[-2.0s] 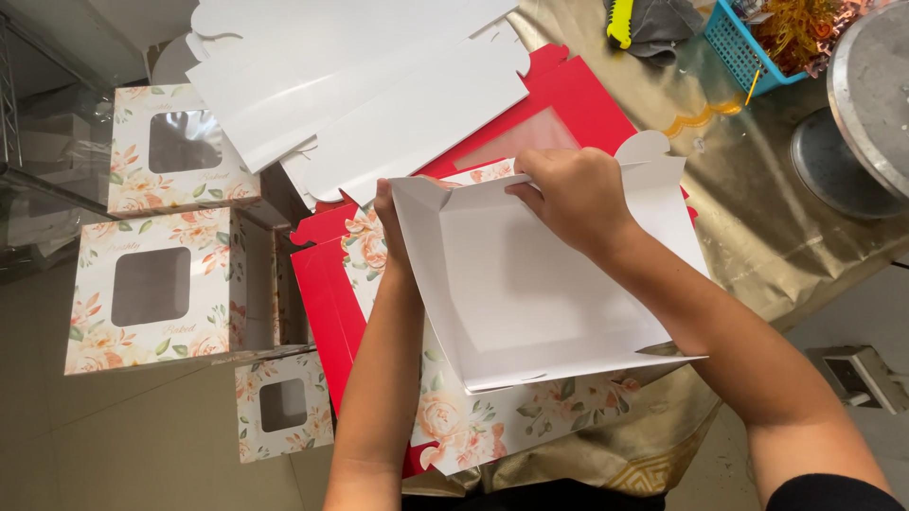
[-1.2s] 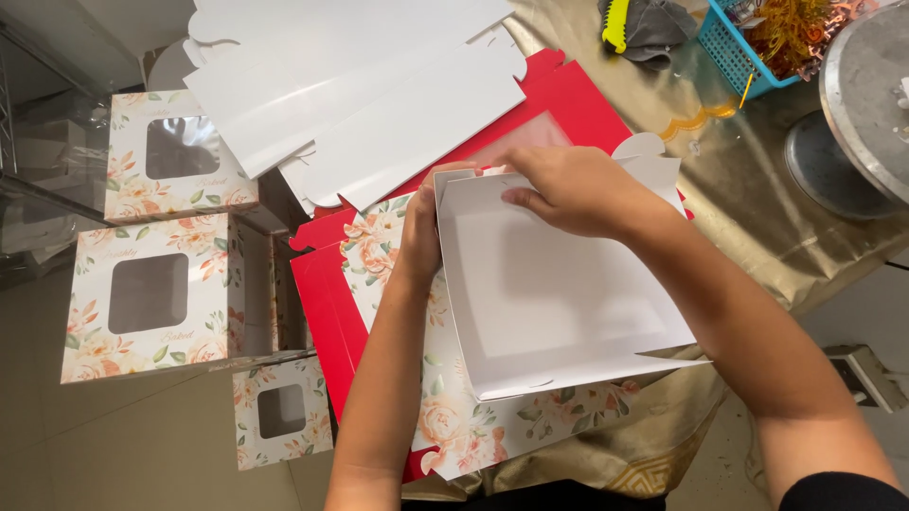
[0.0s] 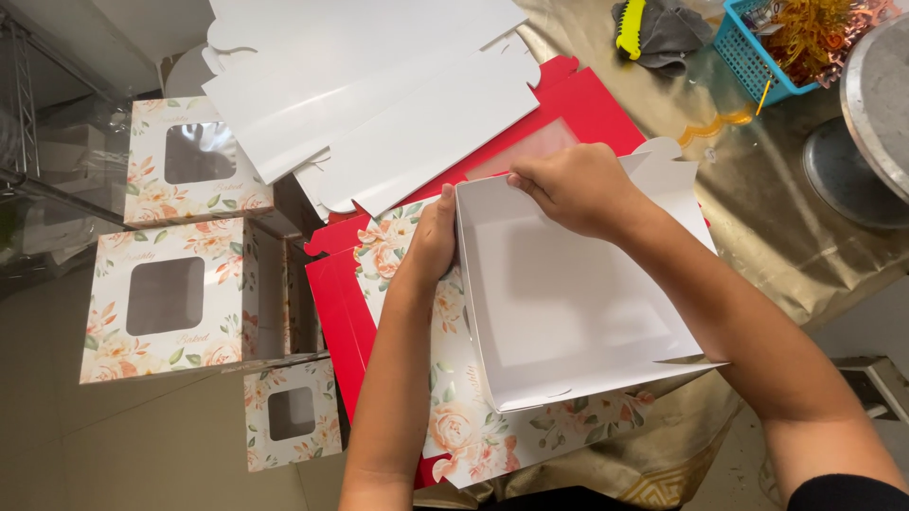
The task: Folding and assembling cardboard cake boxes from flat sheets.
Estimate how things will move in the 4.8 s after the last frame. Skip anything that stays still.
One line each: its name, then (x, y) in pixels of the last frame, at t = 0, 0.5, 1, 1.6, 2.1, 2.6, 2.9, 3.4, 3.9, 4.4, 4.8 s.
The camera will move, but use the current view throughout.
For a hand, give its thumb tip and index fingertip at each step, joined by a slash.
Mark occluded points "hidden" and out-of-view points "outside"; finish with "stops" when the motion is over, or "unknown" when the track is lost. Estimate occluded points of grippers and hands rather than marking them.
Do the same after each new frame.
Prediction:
left hand: (442, 185)/(482, 209) (445, 186)/(474, 185) (445, 199)/(478, 199) (450, 189)/(474, 214) (448, 190)/(483, 205) (454, 209)/(483, 186) (454, 195)/(482, 194) (435, 188)/(484, 201) (374, 166)/(445, 150) (512, 199)/(512, 171) (445, 189)/(449, 169)
right hand: (515, 178)/(529, 184) (512, 179)/(524, 179) (513, 183)/(525, 184) (510, 197)/(519, 195) (507, 200)/(516, 196) (507, 181)/(529, 184) (508, 182)/(529, 184) (593, 173)/(591, 139) (709, 208)/(721, 191) (682, 199)/(694, 181) (683, 205)/(685, 187)

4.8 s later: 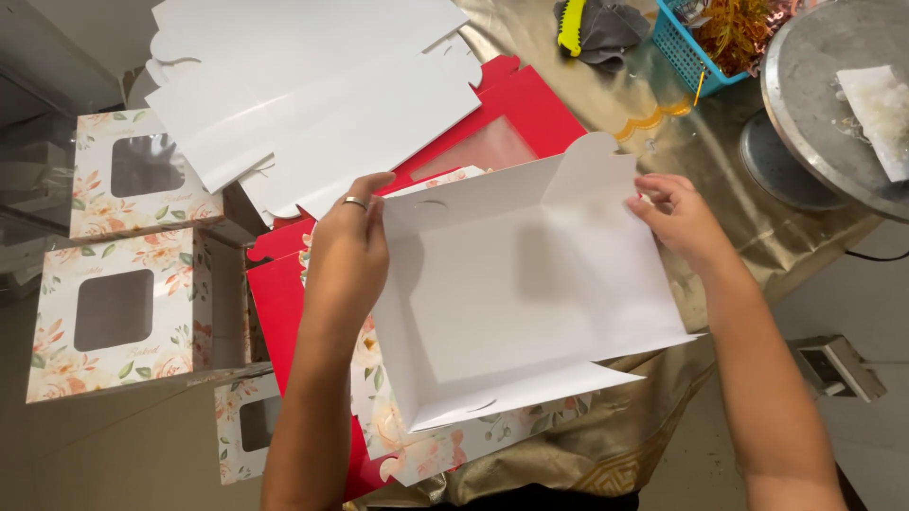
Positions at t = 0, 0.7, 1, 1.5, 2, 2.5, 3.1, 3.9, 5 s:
white cardboard cake box: (523, 288) (458, 305) (455, 305) (459, 309) (463, 309) (466, 312) (461, 315) (432, 313) (430, 318)
left hand: (377, 201)/(383, 181) (353, 177)/(359, 168) (471, 189)/(461, 167) (472, 192)/(467, 188) (449, 196)/(477, 190) (429, 205)/(491, 196) (451, 217)/(480, 199) (465, 200)/(485, 190) (446, 203)/(479, 173)
right hand: (632, 201)/(635, 184) (561, 222)/(557, 184) (561, 214)/(546, 187) (570, 210)/(541, 198) (582, 203)/(543, 201) (595, 206)/(565, 209) (572, 197)/(542, 202) (527, 200)/(505, 198) (510, 216)/(487, 203)

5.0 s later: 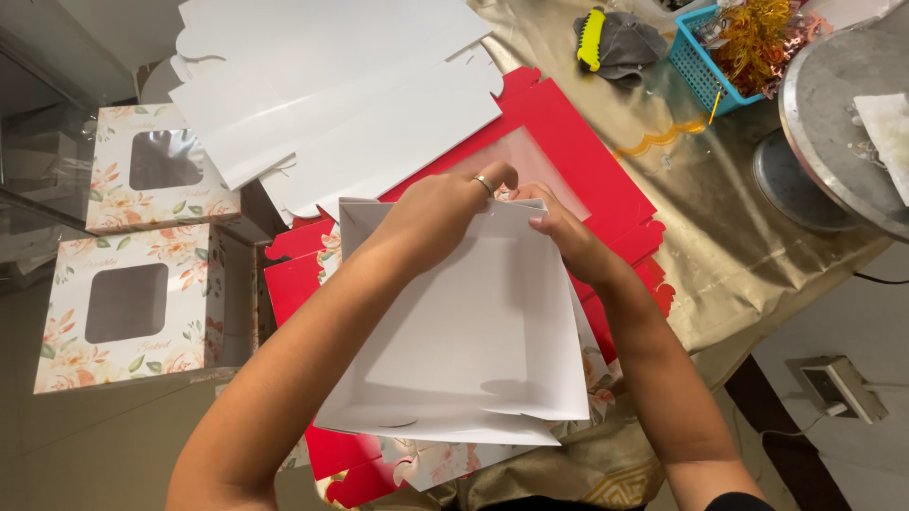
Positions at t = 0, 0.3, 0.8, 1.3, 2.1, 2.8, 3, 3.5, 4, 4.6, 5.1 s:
white cardboard cake box: (449, 315) (453, 317) (450, 315) (450, 302) (458, 307) (451, 290) (454, 285) (452, 280) (432, 276) stops
left hand: (471, 201)/(506, 174) (474, 203)/(502, 169) (469, 195)/(485, 175) (511, 453)/(523, 394) (481, 423)/(474, 408) (468, 387)/(458, 379) (463, 385)/(455, 376) (471, 375)/(461, 366) (499, 365)/(485, 361) (491, 360)/(482, 359) (485, 346)/(477, 348)
right hand: (533, 218)/(509, 205) (545, 215)/(518, 202) (656, 271)/(607, 215) (551, 432)/(544, 381) (627, 391)/(609, 390) (619, 381)/(618, 373) (627, 372)/(628, 374) (628, 363)/(623, 369) (532, 357)/(549, 350) (549, 345)/(570, 336) (550, 339)/(568, 333)

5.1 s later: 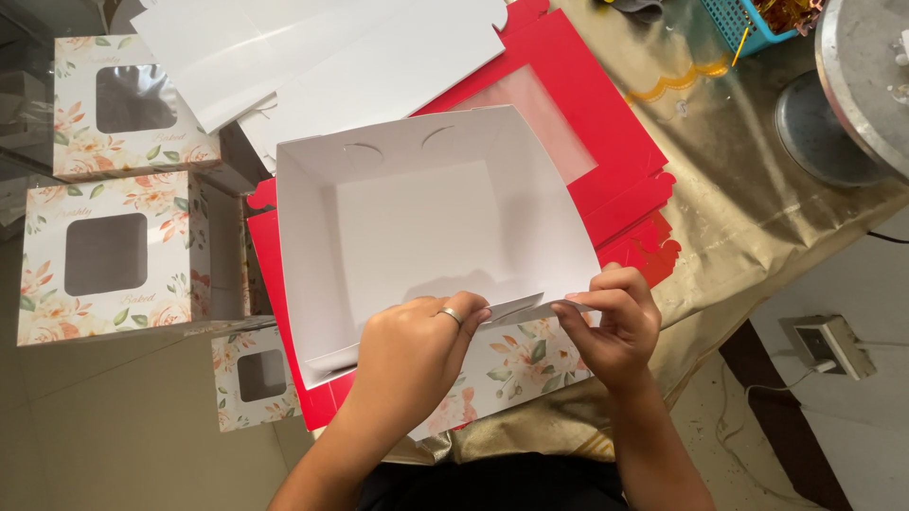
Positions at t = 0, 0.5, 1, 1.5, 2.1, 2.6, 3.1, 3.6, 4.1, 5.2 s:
white cardboard cake box: (426, 234) (426, 239) (411, 234) (411, 234) (409, 232) (432, 253) (509, 218) (485, 200) (530, 225) (496, 235)
left hand: (483, 313)/(475, 315) (487, 329)/(479, 328) (482, 322)/(485, 311) (475, 324)/(484, 309) (479, 350)/(491, 317) (404, 430)/(395, 370) (328, 342)/(344, 264) (415, 329)/(346, 251) (468, 338)/(373, 267) (454, 337)/(370, 272)
right hand: (552, 306)/(572, 300) (547, 308)/(568, 303) (506, 331)/(520, 320) (504, 324)/(514, 317) (523, 326)/(543, 315) (548, 388)/(563, 365) (612, 317)/(596, 316) (559, 367)/(549, 324) (546, 357)/(540, 329) (371, 249)/(367, 216)

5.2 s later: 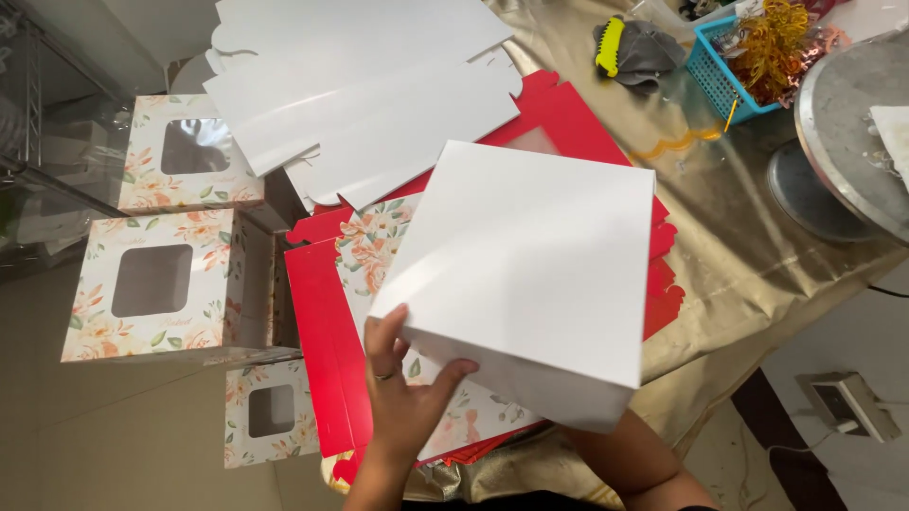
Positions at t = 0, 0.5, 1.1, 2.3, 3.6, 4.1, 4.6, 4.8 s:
white cardboard cake box: (523, 277) (300, 200) (398, 235) (539, 321) (547, 315) (550, 312) stops
left hand: (479, 370)/(408, 306) (297, 325)/(312, 307) (338, 345)/(353, 332) (390, 333)/(419, 313) (400, 321)/(427, 306) stops
right hand: (418, 283)/(416, 255) (509, 292)/(513, 269) (567, 279)/(552, 223) (530, 381)/(494, 362) (516, 374)/(449, 338) (488, 378)/(421, 345) (475, 383)/(415, 358) (480, 382)/(424, 355)

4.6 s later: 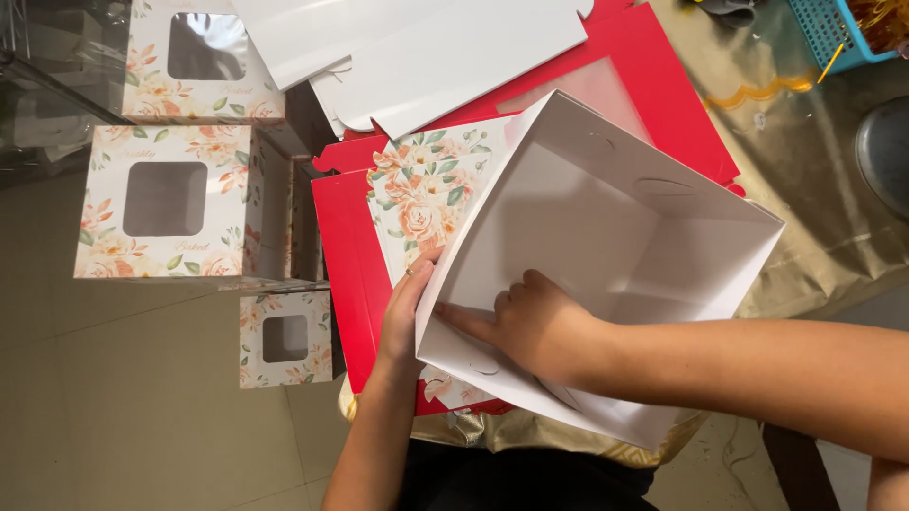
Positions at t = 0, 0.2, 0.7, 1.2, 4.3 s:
white cardboard cake box: (589, 264) (589, 262) (589, 265) (588, 265) outside
left hand: (424, 264)/(455, 251) (425, 265)/(455, 250) (425, 266)/(453, 250) (424, 266)/(454, 250) (332, 119)/(328, 99)
right hand: (502, 336)/(439, 305) (507, 335)/(447, 303) (505, 352)/(475, 327) (506, 353)/(481, 329) unknown

